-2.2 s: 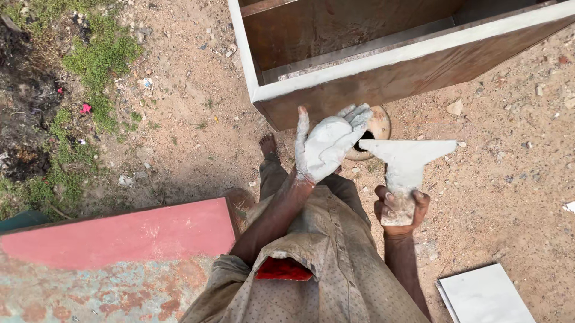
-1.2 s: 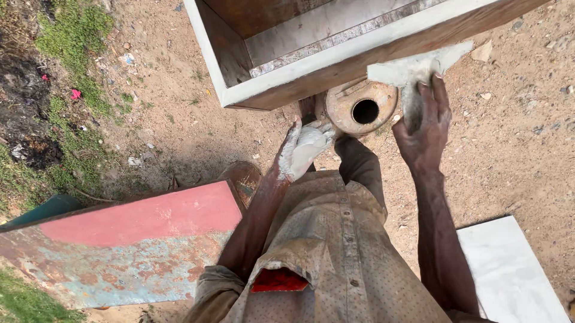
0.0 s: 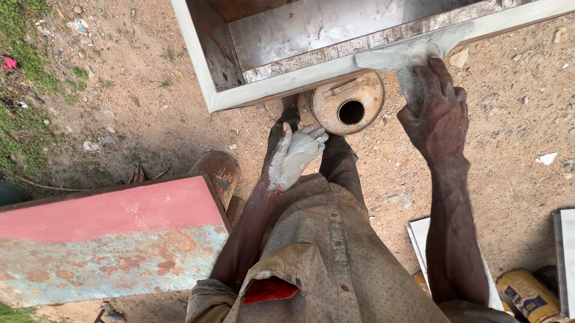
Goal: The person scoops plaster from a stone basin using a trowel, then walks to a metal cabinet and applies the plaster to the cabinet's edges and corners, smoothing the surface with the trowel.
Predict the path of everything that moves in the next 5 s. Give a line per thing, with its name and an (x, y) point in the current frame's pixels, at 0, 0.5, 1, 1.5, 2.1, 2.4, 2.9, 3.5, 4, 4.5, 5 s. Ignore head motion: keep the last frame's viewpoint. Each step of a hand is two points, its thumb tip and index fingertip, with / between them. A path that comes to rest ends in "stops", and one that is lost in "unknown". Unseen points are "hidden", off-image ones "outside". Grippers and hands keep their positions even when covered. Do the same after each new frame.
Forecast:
wide T-shaped plaster trowel: (413, 61) (409, 62) (448, 64) (452, 65) (452, 45) (442, 65) (447, 45) (448, 93) (491, 36) (510, 32) (510, 26)
lump of grey-white plaster: (299, 155) (296, 153) (311, 148) (314, 150) (310, 145) (313, 146) (316, 141) (325, 135) (332, 144) (350, 141) (344, 138)
left hand: (283, 126)/(315, 127) (281, 125)/(309, 126) (295, 117)/(326, 119) (300, 117)/(330, 119) (293, 114)/(325, 114) (299, 115)/(329, 117) (302, 108)/(333, 110) (307, 101)/(337, 102) (320, 116)/(343, 116) (338, 109)/(364, 112) (329, 107)/(356, 108)
right hand: (409, 113)/(421, 70) (405, 114)/(418, 74) (431, 107)/(455, 73) (433, 113)/(457, 73) (443, 100)/(460, 52) (432, 120)/(445, 81) (442, 99)/(457, 54) (443, 125)/(454, 93) (467, 78)/(504, 43) (493, 88)/(520, 44) (502, 79)/(522, 32)

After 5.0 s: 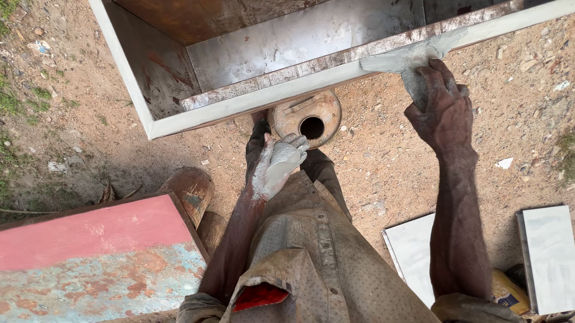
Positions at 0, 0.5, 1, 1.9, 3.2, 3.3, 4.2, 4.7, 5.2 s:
wide T-shaped plaster trowel: (413, 65) (418, 73) (406, 63) (442, 55) (425, 107) (455, 72) (414, 115) (398, 149) (369, 122)
lump of grey-white plaster: (283, 164) (288, 157) (282, 159) (295, 164) (312, 155) (315, 153) (316, 152) (370, 145) (279, 155)
left hand: (265, 136)/(295, 135) (273, 130)/(302, 129) (263, 132)/(294, 129) (279, 136)/(306, 134) (302, 128)/(332, 127) (303, 123)/(328, 121) (303, 128)/(327, 121) (332, 116)/(390, 99) (234, 143)/(274, 104)
right hand: (413, 111)/(423, 70) (415, 119)/(429, 81) (408, 109)/(418, 69) (426, 94)/(449, 58) (426, 128)/(433, 96) (446, 111)/(461, 75) (417, 138)/(425, 105) (398, 189)/(402, 156) (388, 157)/(376, 119)

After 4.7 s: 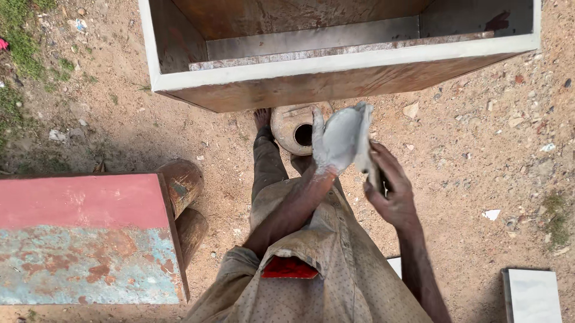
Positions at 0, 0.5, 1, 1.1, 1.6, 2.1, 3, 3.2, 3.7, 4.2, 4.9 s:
wide T-shaped plaster trowel: (365, 144) (342, 115) (323, 81) (383, 71) (477, 115) (477, 111) (416, 64) (406, 105) (436, 109) (358, 75) (465, 146)
lump of grey-white plaster: (341, 137) (254, 126) (251, 154) (266, 150) (386, 124) (327, 135) (296, 150) (296, 148) (325, 132) (300, 143) (396, 115)
left hand: (311, 106)/(362, 97) (214, 105)/(258, 81) (214, 142)/(248, 121) (228, 137)/(263, 115) (346, 93)/(397, 78) (299, 107)/(341, 99) (267, 125)/(304, 119) (267, 124)/(303, 116) (308, 104)/(337, 99) (277, 119)/(306, 111) (364, 76)/(425, 78)
right hand: (361, 182)/(368, 150) (356, 151)/(348, 111) (358, 112)/(340, 77) (412, 106)/(395, 69) (490, 145)/(463, 117) (471, 135)/(475, 108) (416, 105)/(428, 68) (405, 139)/(413, 111) (431, 145)/(438, 108) (395, 111)/(372, 73) (478, 171)/(460, 139)

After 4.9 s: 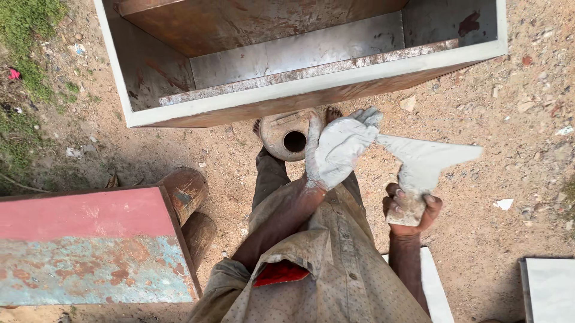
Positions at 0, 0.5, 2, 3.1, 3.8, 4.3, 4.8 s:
wide T-shaped plaster trowel: (420, 168) (346, 182) (417, 84) (423, 76) (423, 72) (414, 126) (389, 166)
lump of grey-white plaster: (343, 146) (356, 124) (297, 167) (296, 163) (300, 160) (315, 148) (357, 120)
left hand: (309, 111)/(368, 109) (363, 104)/(370, 105) (289, 143)/(310, 145) (286, 136)/(306, 140) (289, 133)/(311, 136) (311, 122)/(333, 121) (350, 85)/(376, 97)
right hand: (432, 194)/(416, 161) (359, 216)/(354, 187) (404, 127)/(420, 97) (418, 124)/(431, 87) (419, 118)/(433, 79) (408, 158)/(418, 131) (393, 195)/(388, 167)

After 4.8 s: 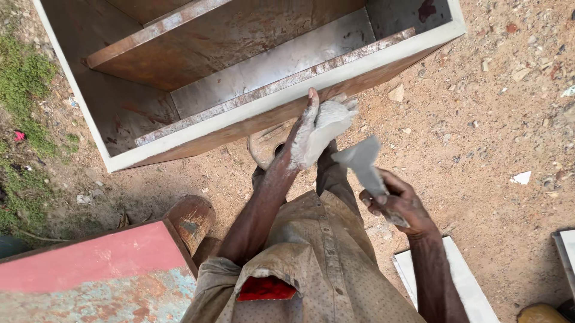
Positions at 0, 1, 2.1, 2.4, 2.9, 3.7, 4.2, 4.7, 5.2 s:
wide T-shaped plaster trowel: (367, 169) (426, 82) (433, 47) (432, 47) (454, 71) (431, 49) (464, 104) (363, 155) (331, 90)
lump of grey-white plaster: (327, 127) (293, 173) (300, 166) (299, 167) (306, 162) (300, 165) (328, 136) (349, 120) (276, 152)
left hand: (309, 94)/(343, 100) (288, 148)/(303, 153) (290, 142)/(310, 143) (288, 143)/(308, 143) (298, 138)/(317, 137) (289, 142)/(310, 139) (316, 110)/(345, 107) (309, 108)/(355, 85) (238, 142)/(269, 114)
right hand: (375, 197)/(367, 169) (409, 119)/(427, 85) (436, 97)/(444, 53) (436, 95)/(444, 52) (453, 108)/(459, 77) (435, 95)/(442, 51) (465, 139)/(454, 109) (372, 198)/(372, 159) (370, 126)/(345, 87)

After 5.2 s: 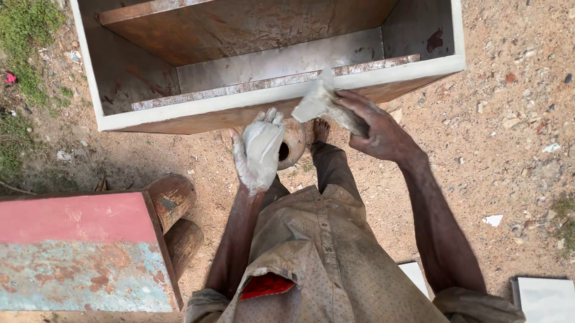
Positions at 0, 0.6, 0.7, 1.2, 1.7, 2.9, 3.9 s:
wide T-shaped plaster trowel: (325, 101) (487, 75) (512, 75) (487, 198) (425, 88) (423, 119) (465, 227)
lump of grey-white plaster: (262, 149) (314, 157) (333, 151) (347, 182) (301, 192) (316, 178) (392, 170)
left hand: (228, 132)/(263, 111) (273, 141)/(314, 114) (292, 134)/(334, 110) (305, 157)/(359, 145) (270, 179)/(301, 158) (288, 161)/(321, 142) (406, 147)/(424, 134)
right hand: (353, 143)/(338, 102) (496, 106)/(490, 70) (503, 117)/(501, 81) (502, 228)/(481, 192) (416, 126)/(432, 93) (423, 155)/(431, 127) (506, 260)/(451, 230)

